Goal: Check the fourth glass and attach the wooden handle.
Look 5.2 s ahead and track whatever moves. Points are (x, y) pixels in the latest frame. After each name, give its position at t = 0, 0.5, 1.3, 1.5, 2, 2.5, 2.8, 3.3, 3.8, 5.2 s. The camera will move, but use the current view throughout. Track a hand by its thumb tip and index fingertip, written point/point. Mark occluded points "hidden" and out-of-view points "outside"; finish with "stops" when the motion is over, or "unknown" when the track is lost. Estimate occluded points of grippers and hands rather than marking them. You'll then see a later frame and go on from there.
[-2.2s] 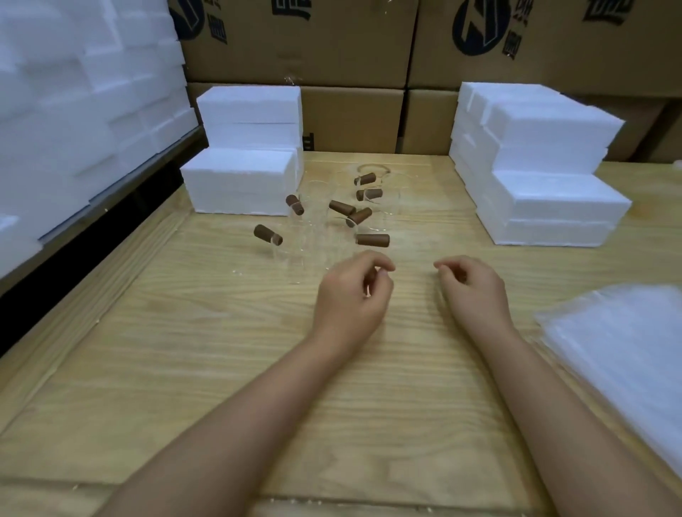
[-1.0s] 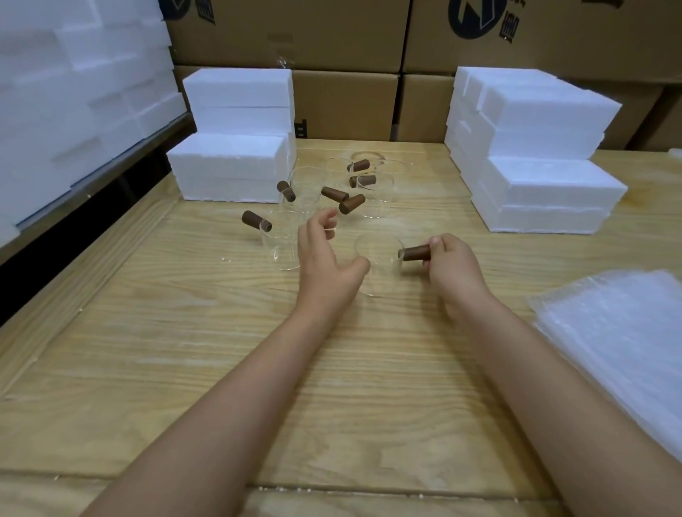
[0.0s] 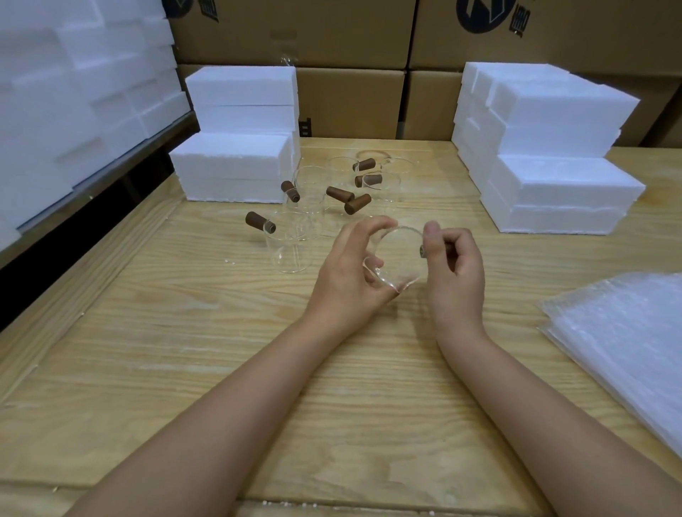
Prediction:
glass cup with wooden handle: (396, 257) (398, 257) (385, 245) (393, 250) (399, 259) (380, 241) (380, 233) (393, 244) (396, 253) (386, 245)
left hand: (413, 280)/(398, 222) (391, 281)/(396, 222) (404, 273)/(387, 207) (407, 277)/(396, 212) (386, 283)/(401, 222) (395, 271)/(378, 205) (397, 264)/(365, 198) (399, 273)/(374, 188) (403, 277)/(392, 216) (396, 271)/(381, 207)
right hand: (425, 222)/(424, 243) (367, 248)/(422, 233) (407, 238)/(418, 240) (416, 224)/(422, 247) (367, 258)/(415, 246) (391, 263)/(408, 229) (423, 236)/(427, 225) (450, 221)/(430, 250) (417, 224)/(421, 237) (379, 272)/(402, 234)

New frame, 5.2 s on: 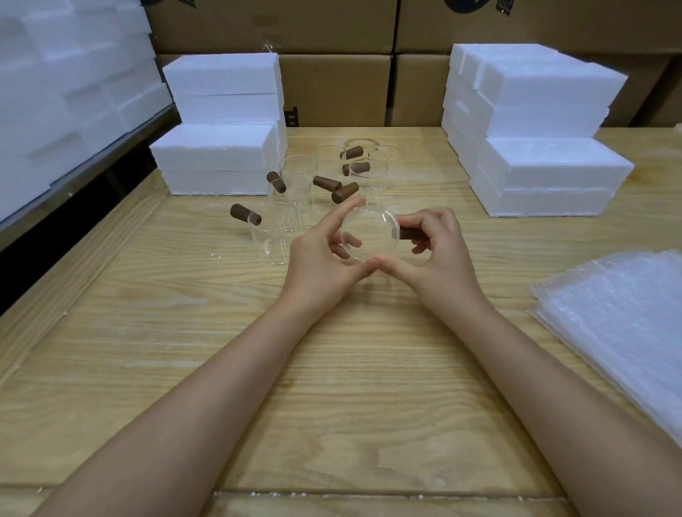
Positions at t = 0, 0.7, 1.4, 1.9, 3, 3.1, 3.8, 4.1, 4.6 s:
glass cup with wooden handle: (370, 232) (393, 248) (377, 233) (382, 237) (373, 229) (374, 231) (379, 224) (376, 223) (377, 211)
left hand: (383, 259)/(366, 194) (391, 272)/(383, 209) (392, 263)/(369, 198) (401, 267)/(377, 202) (386, 258)/(366, 195) (390, 260)/(367, 194) (370, 211)/(368, 216) (359, 231)/(367, 217) (372, 219)/(358, 203)
right hand: (366, 261)/(388, 221) (390, 209)/(411, 234) (348, 259)/(394, 228) (403, 215)/(405, 238) (357, 252)/(388, 223) (382, 227)/(392, 220) (423, 208)/(428, 212) (411, 209)/(431, 197) (388, 227)/(392, 224)

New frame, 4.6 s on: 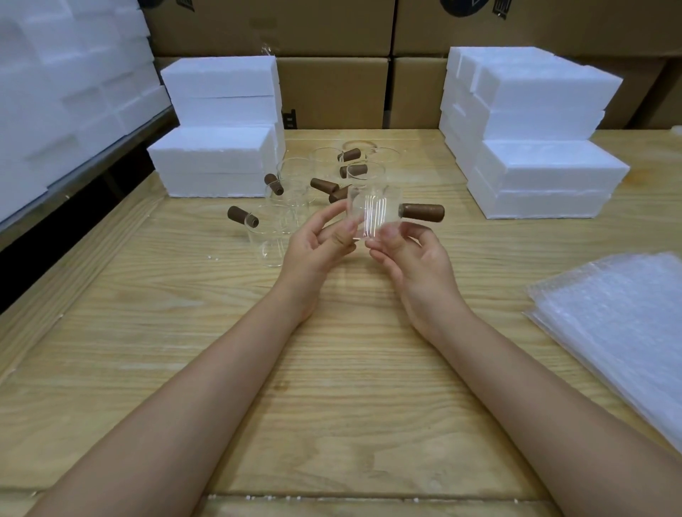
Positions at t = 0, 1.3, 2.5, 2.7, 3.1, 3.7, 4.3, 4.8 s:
glass cup with wooden handle: (374, 213) (378, 211) (387, 217) (385, 215) (392, 216) (379, 222) (377, 221) (363, 225)
left hand: (368, 221)/(355, 205) (367, 221)/(354, 193) (374, 240)/(359, 189) (378, 238)/(356, 183) (383, 244)/(339, 230) (381, 240)/(368, 211) (363, 214)/(353, 207) (371, 224)/(360, 222)
right hand: (385, 229)/(389, 226) (396, 223)/(389, 215) (421, 204)/(386, 206) (419, 204)/(398, 210) (395, 220)/(395, 216) (400, 215)/(398, 203) (402, 214)/(375, 209) (408, 212)/(390, 205)

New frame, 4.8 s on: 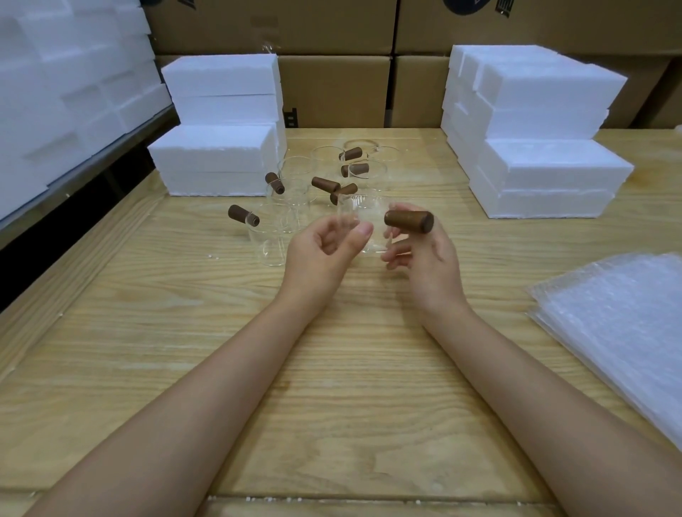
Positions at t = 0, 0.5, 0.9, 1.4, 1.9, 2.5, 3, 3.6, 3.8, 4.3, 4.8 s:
glass cup with wooden handle: (364, 224) (371, 234) (372, 231) (371, 238) (359, 236) (359, 233) (374, 233) (349, 220) (353, 216) (362, 221) (377, 224)
left hand: (373, 224)/(361, 221) (385, 245)/(364, 230) (395, 258)/(354, 220) (366, 229)/(374, 243) (351, 216)/(367, 226) (384, 238)/(353, 203) (397, 263)/(347, 204) (383, 241)/(325, 204) (386, 241)/(332, 192) (386, 241)/(348, 186) (389, 254)/(361, 188)
right hand: (410, 211)/(392, 205) (413, 213)/(414, 234) (430, 217)/(415, 237) (374, 230)/(392, 230) (377, 229)/(365, 225) (432, 215)/(395, 223) (435, 220)/(410, 241) (400, 229)/(395, 224) (395, 226)/(404, 214) (417, 210)/(410, 227) (425, 233)/(410, 245)

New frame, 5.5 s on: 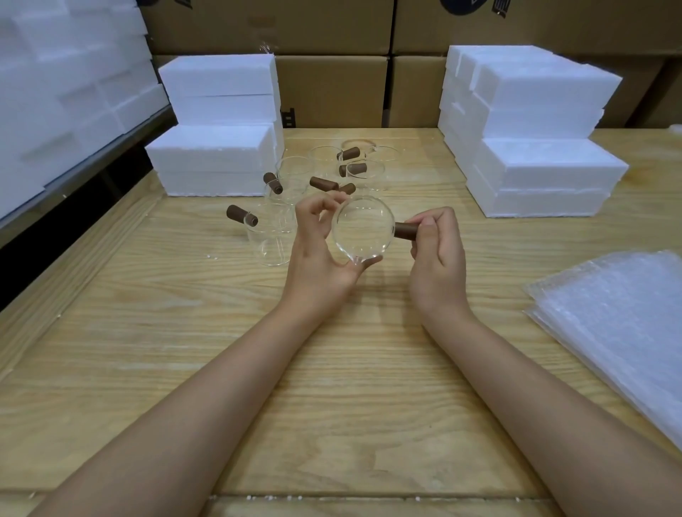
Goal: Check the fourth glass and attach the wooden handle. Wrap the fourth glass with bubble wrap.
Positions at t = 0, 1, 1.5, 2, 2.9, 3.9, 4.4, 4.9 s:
glass cup with wooden handle: (363, 228) (355, 240) (342, 233) (342, 233) (342, 233) (346, 234) (360, 139) (380, 180)
bubble wrap bag: (619, 324) (619, 324) (603, 314) (532, 208) (450, 249) (465, 253) (396, 239) (398, 237)
left hand: (380, 251)/(335, 203) (377, 261)/(338, 209) (361, 250)/(323, 200) (373, 233)/(320, 194) (412, 286)/(415, 264) (398, 295)/(413, 287) (378, 267)/(414, 250) (359, 230)/(359, 231)
right hand: (426, 219)/(409, 228) (398, 235)/(402, 216) (582, 324)/(613, 336) (579, 195)/(548, 209) (482, 214)/(470, 217) (367, 236)/(374, 221) (360, 176)/(369, 196) (397, 207)/(403, 222)

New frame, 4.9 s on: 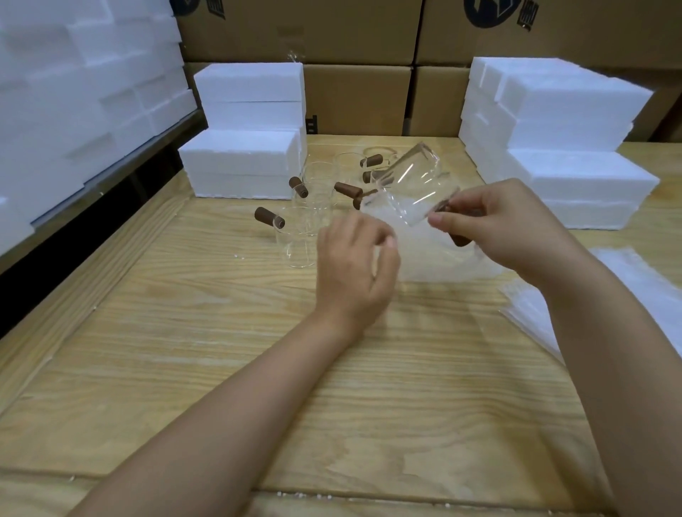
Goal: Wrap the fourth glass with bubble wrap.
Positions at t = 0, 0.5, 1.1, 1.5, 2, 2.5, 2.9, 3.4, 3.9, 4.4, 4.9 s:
glass cup with wooden handle: (413, 187) (417, 225) (452, 219) (451, 231) (424, 231) (398, 221) (409, 226) (407, 246) (404, 248) (384, 230) (393, 245)
bubble wrap bag: (437, 243) (432, 251) (453, 233) (449, 240) (462, 245) (441, 249) (457, 243) (451, 250) (454, 213) (420, 193) (430, 206)
left hand: (390, 235)/(388, 237) (372, 208)/(376, 223) (378, 204)/(374, 171) (393, 241)/(346, 176) (412, 255)/(403, 223) (433, 242)/(398, 206) (413, 244)/(392, 219) (406, 237)/(397, 223) (398, 249)/(400, 237) (391, 244)/(381, 232) (391, 258)/(392, 238)
right hand: (427, 214)/(432, 229) (435, 250)/(441, 250) (466, 237)/(469, 234) (461, 264)/(457, 258) (475, 229)/(454, 234) (443, 266)/(445, 266) (434, 252)/(430, 249) (433, 262)/(440, 254) (543, 203)/(537, 173) (485, 205)/(479, 222) (470, 212)/(473, 221)

